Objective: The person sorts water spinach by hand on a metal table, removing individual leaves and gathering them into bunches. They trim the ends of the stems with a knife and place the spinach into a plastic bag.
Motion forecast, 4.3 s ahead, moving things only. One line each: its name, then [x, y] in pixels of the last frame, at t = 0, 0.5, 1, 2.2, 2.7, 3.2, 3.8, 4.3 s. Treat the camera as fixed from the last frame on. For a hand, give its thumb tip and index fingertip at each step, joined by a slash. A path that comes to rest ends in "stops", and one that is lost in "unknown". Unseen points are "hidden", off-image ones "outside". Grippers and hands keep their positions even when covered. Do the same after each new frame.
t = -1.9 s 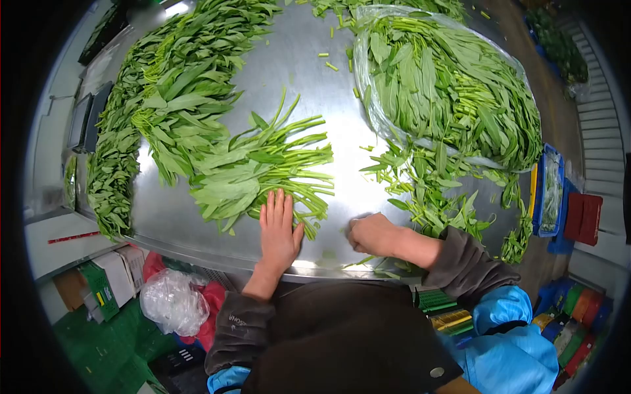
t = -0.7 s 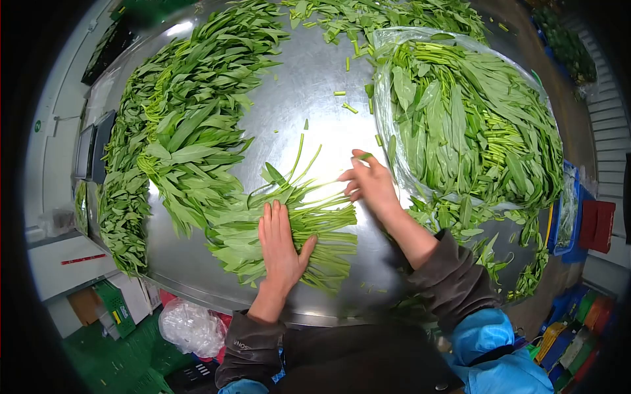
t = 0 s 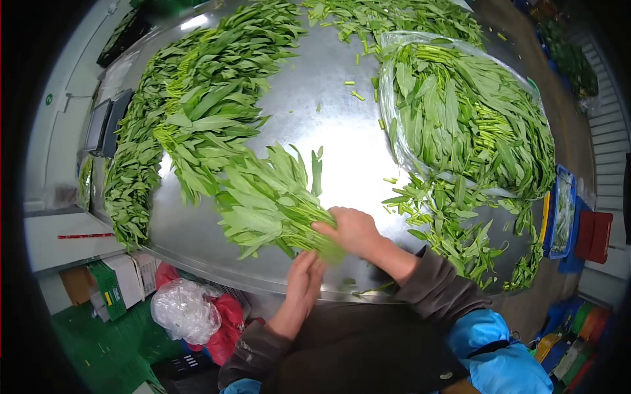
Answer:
leafy water spinach bunch: [276, 205] [276, 215] [307, 228] [316, 220] [313, 226] [312, 220] [316, 218] [321, 217]
left hand: [311, 252]/[316, 244] [308, 281]/[307, 263] [320, 292]/[320, 282] [321, 273]/[330, 261] [333, 281]/[337, 262] [336, 287]/[340, 266] stops
right hand: [316, 227]/[335, 221] [318, 274]/[328, 248] [337, 279]/[338, 267] [345, 269]/[341, 260] [332, 275]/[332, 258] [329, 282]/[328, 277] [347, 276]/[347, 270] [357, 278]/[352, 264]

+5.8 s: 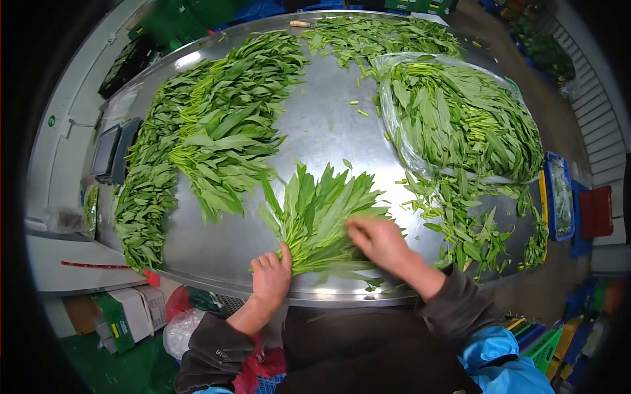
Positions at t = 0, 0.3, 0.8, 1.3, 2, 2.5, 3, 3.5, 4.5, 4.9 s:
leafy water spinach bunch: [320, 225] [323, 223] [320, 226] [321, 214] [328, 232] [324, 223] [280, 226] [222, 220] [211, 201] [211, 201]
left hand: [278, 264]/[281, 245] [278, 264]/[280, 246] [279, 265]/[282, 246] [280, 267]/[284, 248] [267, 260]/[276, 240] [270, 288]/[290, 269] [192, 226]/[225, 230] [175, 205]/[187, 196] [173, 204]/[173, 204] [243, 214]/[228, 194]
right hand: [354, 234]/[351, 227] [320, 243]/[317, 239] [350, 216]/[347, 206] [283, 237]/[283, 236] [354, 166]/[350, 151] [290, 287]/[258, 242] [240, 252]/[217, 220] [178, 228]/[169, 188] [360, 229]/[353, 209] [452, 261]/[455, 252]

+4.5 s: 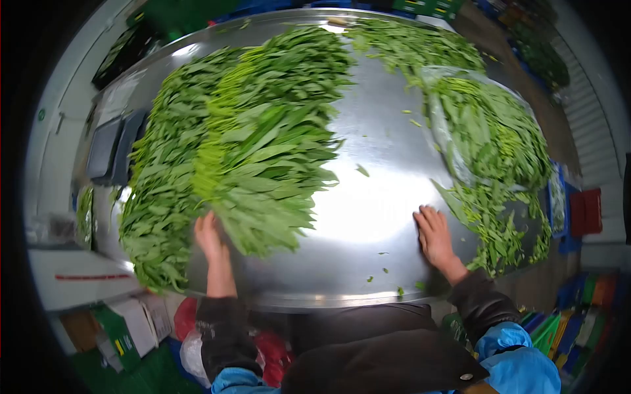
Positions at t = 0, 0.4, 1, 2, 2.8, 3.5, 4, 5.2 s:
leafy water spinach bunch: hidden hidden hidden hidden [476, 97] [493, 81] [483, 84] [423, 229]
curved knife with wooden handle: hidden hidden [512, 258] [524, 226] [525, 212] [527, 198] [527, 198] [511, 228]
left hand: [207, 213]/[202, 212] [325, 227]/[308, 205] [457, 196]/[449, 179] [441, 237]/[439, 231] [443, 179]/[442, 172] [450, 172]/[452, 165] [450, 172]/[453, 165] [448, 249]/[441, 207]
right hand: [421, 233]/[417, 216] [493, 257]/[495, 250] [507, 250]/[503, 250] [521, 237]/[519, 232] [468, 96]/[463, 76] [483, 71]/[478, 61] [476, 83]/[470, 67] [518, 239]/[521, 230]

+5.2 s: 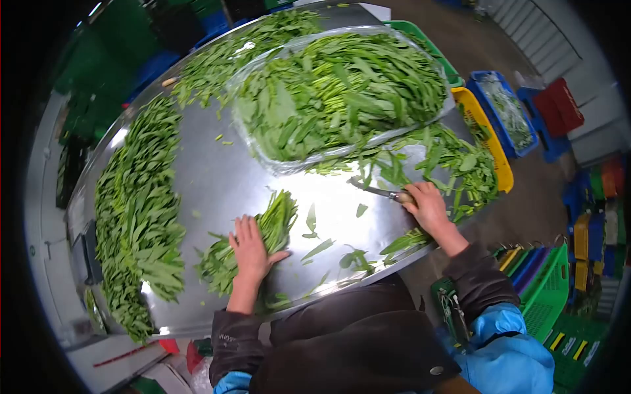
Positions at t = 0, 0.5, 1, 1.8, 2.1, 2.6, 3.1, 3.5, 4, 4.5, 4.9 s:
leafy water spinach bunch: [246, 246] [254, 247] [248, 245] [252, 257] [251, 259] [255, 240] [253, 247] [268, 266] [273, 269] [273, 267] [260, 260]
curved knife with wooden handle: [388, 194] [356, 221] [301, 217] [356, 204] stops
left hand: [286, 256]/[251, 219] [301, 243]/[260, 205] [290, 228]/[266, 209] [217, 229]/[205, 214] [216, 243]/[208, 232] [257, 273]/[226, 251] [226, 270]/[223, 239] [232, 277]/[232, 241] [230, 283]/[242, 249] [234, 281]/[229, 248] [228, 285]/[212, 249]
right hand: [407, 202]/[409, 189] [356, 231]/[353, 222] [297, 225]/[307, 223] [338, 241]/[337, 230] [288, 264]/[300, 270] [262, 259]/[265, 268] [315, 295]/[314, 296] [257, 240]/[249, 215] [279, 233]/[261, 218] [285, 242]/[274, 227] [302, 228]/[289, 215]

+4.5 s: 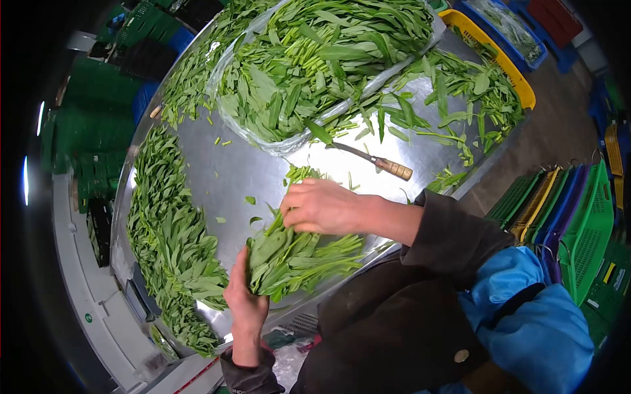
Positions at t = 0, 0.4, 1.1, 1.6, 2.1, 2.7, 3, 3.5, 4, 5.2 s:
leafy water spinach bunch: [294, 256] [281, 251] [283, 253] [293, 257] [289, 251] [295, 262] [297, 270] [291, 256] [280, 254] [280, 247]
left hand: [263, 279]/[245, 249] [259, 284]/[231, 255] [252, 293]/[238, 268] [260, 293]/[244, 269] [256, 290]/[241, 263] [269, 286]/[245, 259] [271, 284]/[247, 256] [266, 288]/[245, 265] [259, 286]/[228, 269] [258, 288]/[230, 266]
right hand: [299, 225]/[283, 214] [311, 207]/[291, 198] [321, 167]/[318, 160] [303, 213]/[295, 214] [314, 180]/[290, 173] [277, 209]/[276, 214] [279, 251]/[276, 242] [335, 151]/[335, 133] [313, 236]/[306, 230] [340, 149]/[345, 151]

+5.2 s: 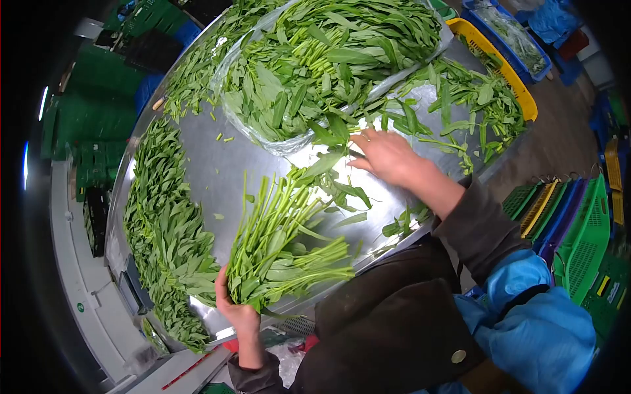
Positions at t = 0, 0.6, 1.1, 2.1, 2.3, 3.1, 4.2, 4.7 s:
leafy water spinach bunch: [278, 246] [280, 251] [282, 251] [298, 258] [300, 254] [281, 264] [274, 266] [282, 260]
left hand: [254, 286]/[227, 264] [260, 283]/[231, 267] [263, 281]/[233, 265] [272, 286]/[245, 265] [278, 289]/[253, 267] [255, 297]/[231, 280] [253, 301]/[236, 284] [254, 290]/[237, 273]
right hand: [344, 152]/[347, 154] [308, 206]/[306, 215] [296, 223]/[298, 230] [326, 207]/[320, 207] [341, 206]/[338, 206] [348, 153]/[360, 165] [347, 193]/[347, 174] [324, 257]/[313, 259]

